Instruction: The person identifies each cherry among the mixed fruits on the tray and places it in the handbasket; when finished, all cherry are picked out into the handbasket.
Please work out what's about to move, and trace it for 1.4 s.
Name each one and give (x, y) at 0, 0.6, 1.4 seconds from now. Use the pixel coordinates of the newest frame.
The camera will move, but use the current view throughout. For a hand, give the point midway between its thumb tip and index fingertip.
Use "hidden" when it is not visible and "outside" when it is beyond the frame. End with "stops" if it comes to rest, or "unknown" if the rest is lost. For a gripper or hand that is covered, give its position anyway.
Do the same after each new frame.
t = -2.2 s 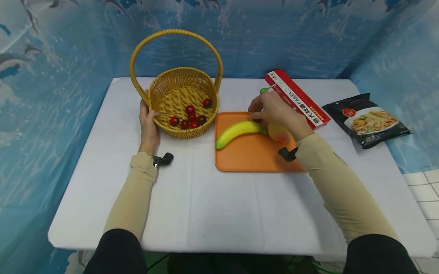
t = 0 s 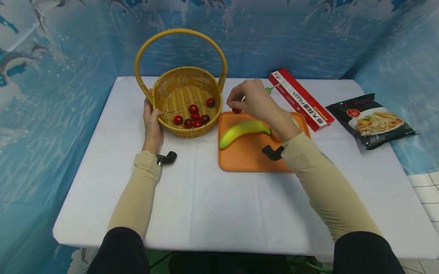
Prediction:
dark red cherry: (237, 110) (209, 104) (186, 113)
right hand: (235, 105) (209, 96) (197, 95)

